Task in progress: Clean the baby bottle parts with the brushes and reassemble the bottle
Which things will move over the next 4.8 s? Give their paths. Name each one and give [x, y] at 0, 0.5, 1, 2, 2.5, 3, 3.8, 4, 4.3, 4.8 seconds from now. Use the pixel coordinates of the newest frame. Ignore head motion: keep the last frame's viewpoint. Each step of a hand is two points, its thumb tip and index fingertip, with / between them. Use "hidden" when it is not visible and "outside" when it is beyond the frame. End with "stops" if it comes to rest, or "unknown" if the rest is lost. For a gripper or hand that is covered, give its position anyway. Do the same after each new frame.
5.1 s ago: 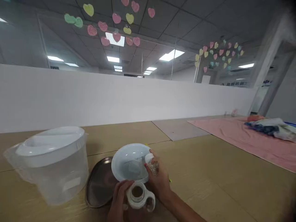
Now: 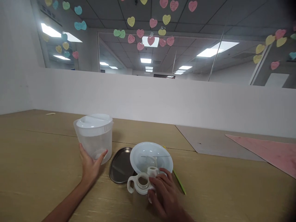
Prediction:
yellow sponge brush with green handle: [175, 174] [175, 174] [175, 174] [187, 149] [172, 145] [170, 148] [167, 151] stops
bottle straw with white disc and weighted ball: hidden hidden hidden [160, 151] [157, 145] [154, 138] [150, 138] [119, 153] [118, 155] hidden
right hand: [152, 190]/[149, 182] [152, 191]/[149, 184] [182, 163]/[181, 160] [186, 166]/[183, 160] [174, 168]/[174, 158] [174, 171]/[172, 160] [173, 171]/[171, 161] [173, 170]/[172, 159] stops

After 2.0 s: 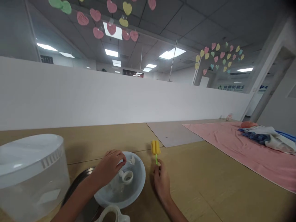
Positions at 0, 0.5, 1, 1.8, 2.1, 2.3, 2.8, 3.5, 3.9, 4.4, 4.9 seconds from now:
yellow sponge brush with green handle: [156, 153] [142, 155] [140, 162] [136, 168] [136, 171] [135, 171] [136, 168] [137, 169] [137, 168] [137, 168] [134, 179]
bottle straw with white disc and weighted ball: [132, 161] [127, 157] [122, 153] [117, 155] [70, 193] [70, 194] hidden hidden hidden hidden hidden
clear dome bottle cap: [117, 187] [117, 187] [117, 187] [117, 187] [117, 187] [117, 187] [117, 187] [117, 187] [117, 187] [117, 186] [117, 168]
left hand: [124, 160]/[125, 163] [123, 152]/[129, 152] [117, 154]/[118, 157] [109, 160]/[112, 160] [78, 174]/[80, 182] [72, 177]/[76, 180] unknown
right hand: [157, 166]/[155, 160] [147, 174]/[146, 164] [146, 179]/[144, 168] [145, 179]/[143, 169] [145, 178]/[144, 167] [145, 177]/[144, 166] [146, 176]/[144, 166] [146, 176]/[144, 165] [146, 176]/[144, 165] [146, 176]/[144, 165] [145, 179]/[143, 169]

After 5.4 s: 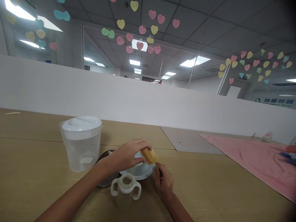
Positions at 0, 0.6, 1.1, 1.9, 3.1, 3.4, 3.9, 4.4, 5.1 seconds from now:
yellow sponge brush with green handle: [152, 158] [161, 150] [159, 148] [159, 149] [156, 152] [154, 152] [156, 156] [163, 151] [162, 151]
clear dome bottle cap: [147, 154] [108, 160] [109, 160] [112, 161] [112, 161] hidden hidden hidden hidden
clear silicone nipple: [136, 169] [136, 169] [136, 169] hidden [140, 144] [144, 144] [143, 145] [142, 139] [143, 140]
left hand: [146, 158]/[151, 150] [108, 162]/[112, 154] [115, 157]/[118, 155] [138, 169]/[141, 165] [141, 145]/[142, 134] [145, 144]/[143, 132] [140, 146]/[145, 136] [138, 141]/[144, 136] [137, 141]/[143, 141]
right hand: [157, 169]/[155, 163] [162, 164]/[163, 157] [160, 164]/[162, 158] [160, 164]/[161, 158] [158, 167]/[158, 159] [158, 167]/[157, 160] [158, 169]/[159, 164] [165, 168]/[165, 160] [166, 165]/[164, 157]

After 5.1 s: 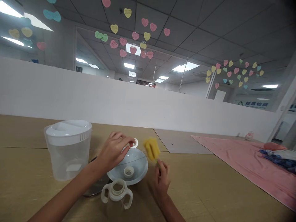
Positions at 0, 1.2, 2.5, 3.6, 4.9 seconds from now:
yellow sponge brush with green handle: [154, 154] [153, 151] [145, 155] [142, 159] [148, 150]
clear silicone nipple: [134, 143] [136, 144] [135, 147] [133, 145] [138, 158]
left hand: [128, 144]/[134, 144] [132, 147]/[138, 145] [137, 153]/[130, 145] [127, 146]/[131, 149] [134, 157]/[134, 161]
right hand: [158, 167]/[156, 159] [157, 167]/[155, 159] [153, 170]/[150, 162] [152, 170]/[151, 162] [158, 166]/[155, 156]

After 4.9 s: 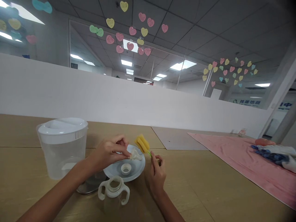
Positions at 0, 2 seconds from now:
clear silicone nipple: [135, 155] [105, 154]
left hand: [130, 154]/[130, 158] [99, 159]/[99, 163]
right hand: [155, 162]/[152, 153] [149, 164]/[148, 156]

